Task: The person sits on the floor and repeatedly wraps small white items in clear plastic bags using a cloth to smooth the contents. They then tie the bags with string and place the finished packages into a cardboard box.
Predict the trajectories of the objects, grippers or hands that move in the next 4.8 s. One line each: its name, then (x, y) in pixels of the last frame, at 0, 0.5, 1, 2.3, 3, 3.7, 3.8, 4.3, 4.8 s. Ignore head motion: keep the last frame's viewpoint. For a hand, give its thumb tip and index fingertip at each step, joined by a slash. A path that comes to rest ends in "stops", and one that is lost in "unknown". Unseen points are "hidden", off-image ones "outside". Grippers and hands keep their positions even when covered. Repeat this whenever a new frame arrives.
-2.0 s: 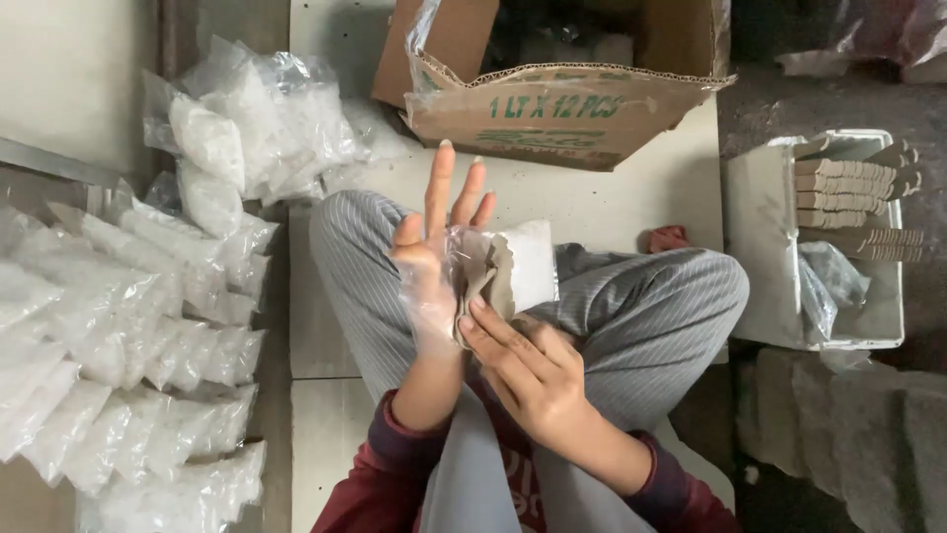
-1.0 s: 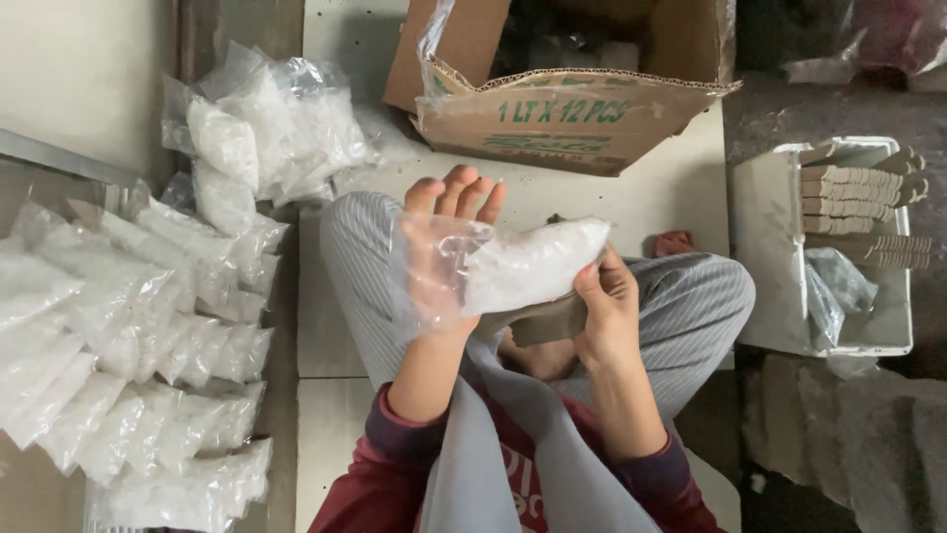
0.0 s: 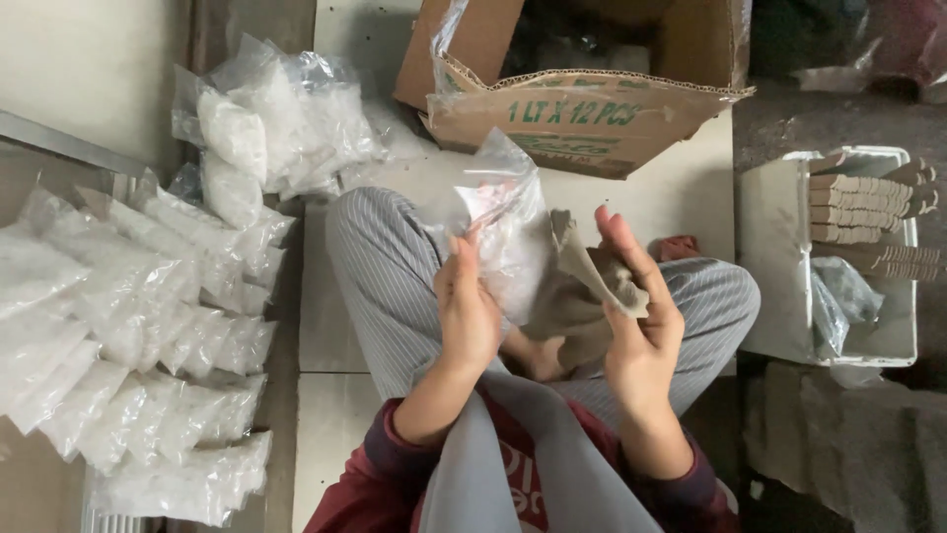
clear plastic bag of white granules: (500, 237) (506, 231) (499, 235) (519, 252) (515, 263) (501, 254) (498, 257) (501, 264) (493, 263)
olive-grey cloth: (592, 289) (510, 311) (594, 297) (606, 214) (617, 233) (604, 251) (596, 262) (648, 253) (603, 267)
left hand: (457, 231)/(487, 191) (479, 238)/(513, 199) (410, 230)/(441, 167) (443, 258)/(446, 198) (525, 291)/(487, 299) (480, 281)/(471, 249) (476, 294)/(469, 269) (490, 294)/(472, 263) (487, 295)/(466, 266)
right hand: (605, 290)/(615, 222) (517, 308)/(491, 257) (648, 265)/(665, 220) (612, 233)/(623, 178) (620, 250)/(612, 255) (623, 256)/(606, 232) (582, 271)/(580, 259) (692, 245)/(666, 236) (585, 266)/(597, 264)

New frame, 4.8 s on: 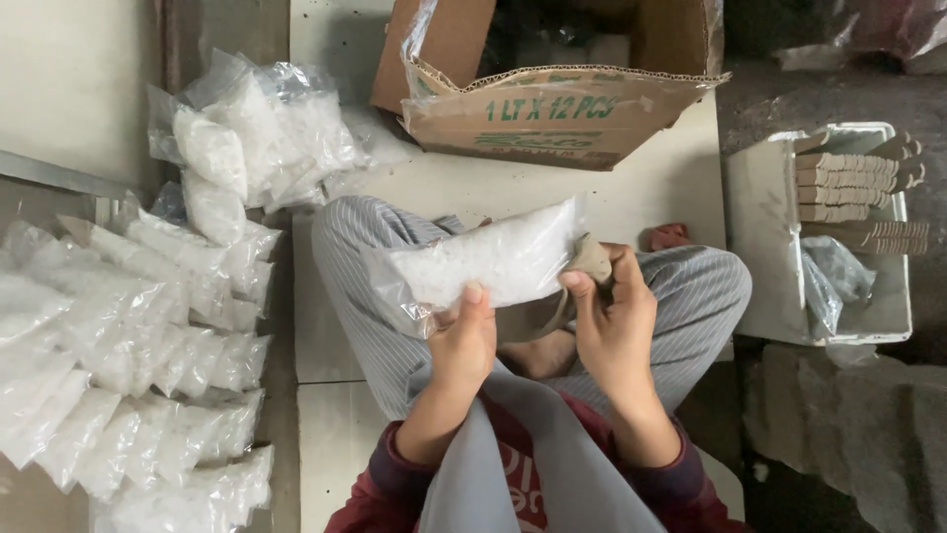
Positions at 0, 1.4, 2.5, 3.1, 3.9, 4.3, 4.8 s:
clear plastic bag of white granules: (482, 264) (496, 285) (516, 277) (532, 230) (502, 299) (511, 252) (502, 267)
olive-grey cloth: (586, 266) (486, 258) (641, 257) (593, 300) (512, 191) (449, 287) (634, 276)
left hand: (478, 296)/(456, 268) (480, 305)/(488, 277) (456, 264)/(464, 226) (463, 281)/(538, 196) (434, 242)/(484, 211) (437, 207)/(502, 177) (448, 250)/(505, 233)
right hand: (568, 266)/(580, 264) (513, 318)/(494, 274) (710, 283)/(679, 264) (739, 281)/(796, 293) (538, 210)/(515, 165) (439, 348)/(429, 317) (713, 293)/(669, 231)

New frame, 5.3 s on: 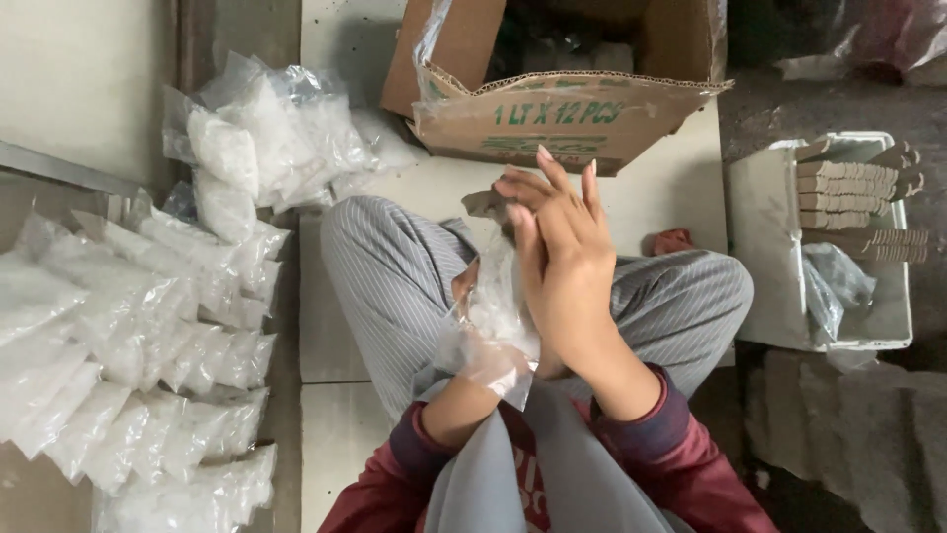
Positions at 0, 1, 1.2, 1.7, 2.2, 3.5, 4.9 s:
clear plastic bag of white granules: (496, 296) (509, 261) (487, 277) (468, 242) (480, 238) (478, 255) (124, 495)
olive-grey cloth: (491, 204) (541, 274) (549, 285) (513, 163) (550, 229) (594, 269) (340, 393)
left hand: (474, 247)/(521, 204) (422, 230)/(440, 160) (435, 271)/(509, 200) (452, 251)/(489, 219) (442, 252)/(475, 205) (418, 258)/(468, 210) (136, 493)/(84, 502)
right hand: (511, 201)/(511, 213) (527, 301)/(516, 281) (503, 320)/(519, 293) (460, 290)/(465, 191) (522, 290)/(530, 235) (544, 271)/(566, 229) (255, 464)/(208, 469)

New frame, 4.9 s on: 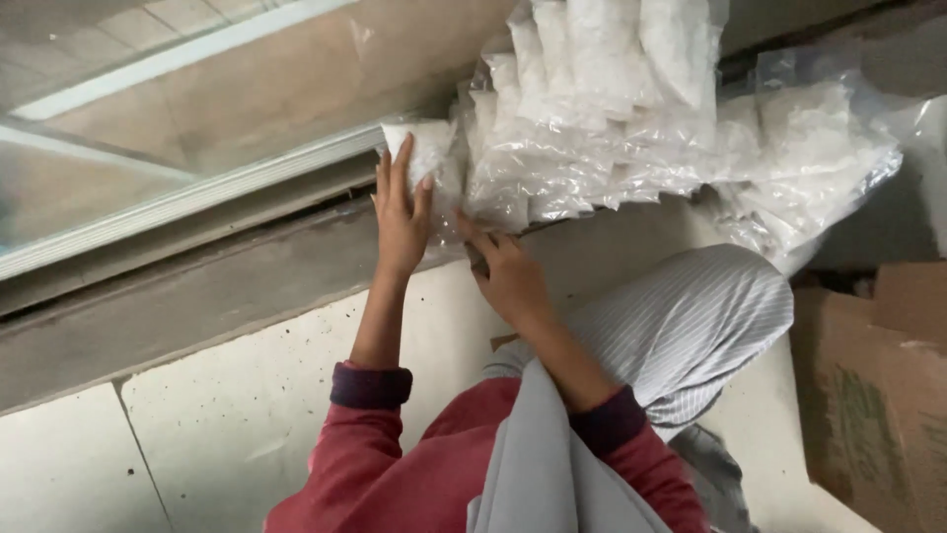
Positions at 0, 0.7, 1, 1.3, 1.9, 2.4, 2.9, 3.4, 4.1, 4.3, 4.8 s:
olive-grey cloth: (479, 259) (682, 450) (682, 450) (682, 450) (682, 450) (682, 450) (682, 450) (695, 463) (706, 459) (701, 468) outside
clear plastic bag of white granules: hidden hidden outside outside (856, 388) outside outside outside outside outside outside
open cardboard box with green print: (880, 392) (880, 392) (922, 397) (889, 412) (945, 435) (911, 421) stops
left hand: (429, 176)/(411, 134) outside outside outside outside (762, 455)/(768, 462) (682, 470)/(644, 437) (714, 488)/(654, 445) (734, 486)/(679, 442) (732, 502)/(713, 473) (900, 522)/(837, 525)
right hand: (473, 269)/(458, 227) (838, 506)/(852, 490) outside outside (859, 414)/(846, 409) outside outside outside outside outside outside

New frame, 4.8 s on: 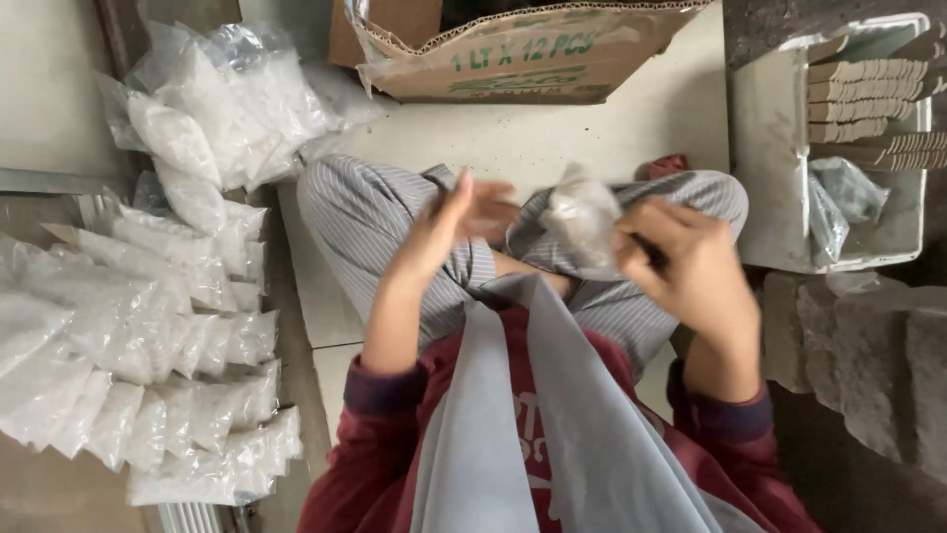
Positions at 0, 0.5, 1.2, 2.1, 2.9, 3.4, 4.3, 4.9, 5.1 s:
olive-grey cloth: (530, 222) (619, 251) (487, 240) (519, 162) (503, 217) (492, 258) (497, 163) (511, 179) (530, 146)
clear plastic bag of white granules: (583, 219) (510, 194) (521, 152) (476, 184) (529, 187) (437, 174) (475, 222) (489, 249) (495, 242)
left hand: (469, 171)/(515, 187) (488, 210)/(492, 172) (456, 197)/(482, 154) (436, 194)/(456, 142) (476, 151)/(454, 82) (375, 133)/(419, 72) (431, 208)/(469, 181) (467, 206)/(504, 229) (478, 204)/(505, 234)
right hand: (614, 241)/(618, 236) (623, 208)/(603, 209) (472, 239)/(448, 203) (509, 158)/(496, 104) (565, 216)/(560, 196) (467, 317)/(475, 212) (472, 163)/(445, 110) (448, 165)/(456, 156) (505, 78)/(487, 126)

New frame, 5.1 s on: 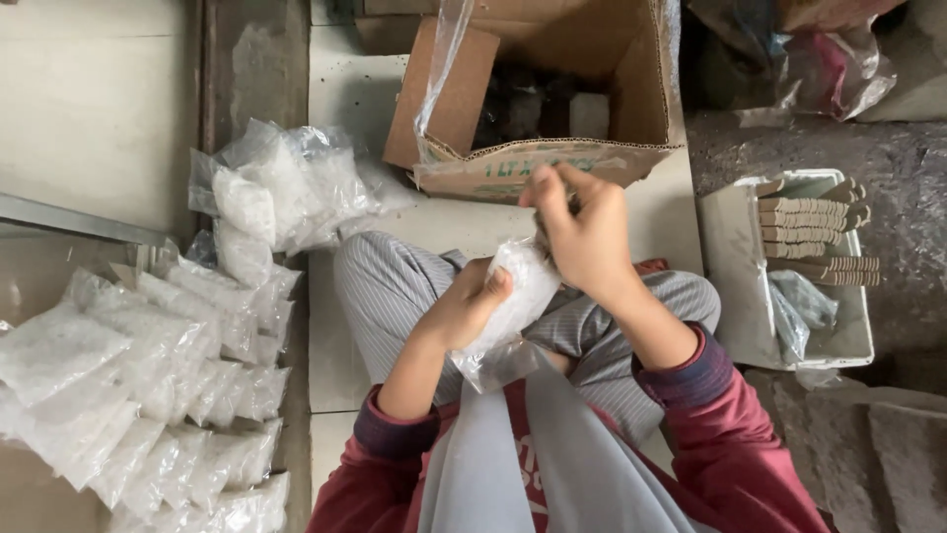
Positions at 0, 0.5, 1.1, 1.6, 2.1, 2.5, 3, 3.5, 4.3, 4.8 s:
olive-grey cloth: (550, 222) (522, 231) (516, 232) (509, 249) (595, 201) (521, 236) (573, 211) (644, 229) (555, 292) (540, 266)
clear plastic bag of white granules: (511, 303) (516, 327) (529, 321) (510, 321) (469, 229) (446, 223) (481, 231) (486, 241) (454, 225) (496, 265)
left hand: (501, 268)/(519, 298) (508, 276)/(521, 313) (519, 231)/(557, 248) (479, 270)/(503, 272) (418, 247)/(432, 225) (363, 252)/(419, 157) (392, 279)/(415, 179) (396, 270)/(428, 179) (369, 243)/(417, 165) (461, 233)/(460, 242)
right hand: (542, 169)/(524, 202) (489, 216)/(502, 223) (474, 213)/(487, 221) (513, 262)/(504, 234) (646, 208)/(597, 172) (526, 237)/(522, 196) (595, 191)/(575, 200) (667, 204)/(644, 210) (547, 249)/(539, 267) (543, 231)/(540, 245)

